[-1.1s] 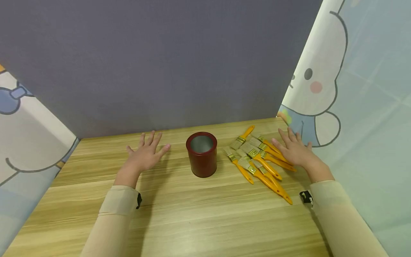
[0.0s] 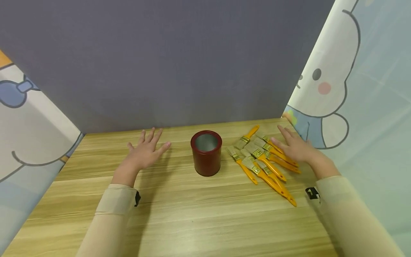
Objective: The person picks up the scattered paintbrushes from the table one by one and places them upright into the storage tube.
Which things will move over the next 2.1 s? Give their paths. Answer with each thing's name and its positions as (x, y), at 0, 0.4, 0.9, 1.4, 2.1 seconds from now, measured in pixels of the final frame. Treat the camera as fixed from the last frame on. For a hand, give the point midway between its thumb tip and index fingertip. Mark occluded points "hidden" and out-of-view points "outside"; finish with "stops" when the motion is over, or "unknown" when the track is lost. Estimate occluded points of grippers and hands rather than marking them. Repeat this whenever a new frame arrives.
orange-handled paintbrush: (266, 161) (266, 161) (266, 161) (264, 158) (254, 138)
left hand: (163, 135) (188, 137) (204, 141) stops
right hand: (277, 132) (263, 146) (259, 158) (262, 158) (253, 133)

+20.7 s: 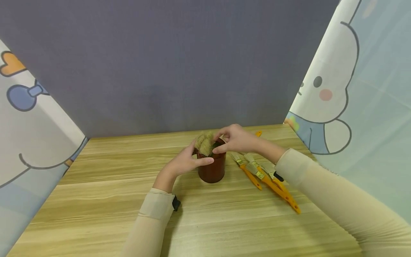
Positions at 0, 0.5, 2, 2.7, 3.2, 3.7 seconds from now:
orange-handled paintbrush: (283, 188) (283, 188) (283, 182) (293, 176) (289, 167) (256, 134)
right hand: (212, 149) (229, 140) (282, 167) (282, 172) (277, 160) (261, 126)

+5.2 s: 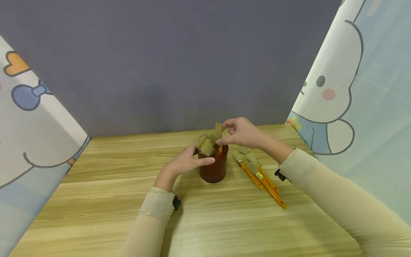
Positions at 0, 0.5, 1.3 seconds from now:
right hand: (218, 138) (214, 143) (235, 133)

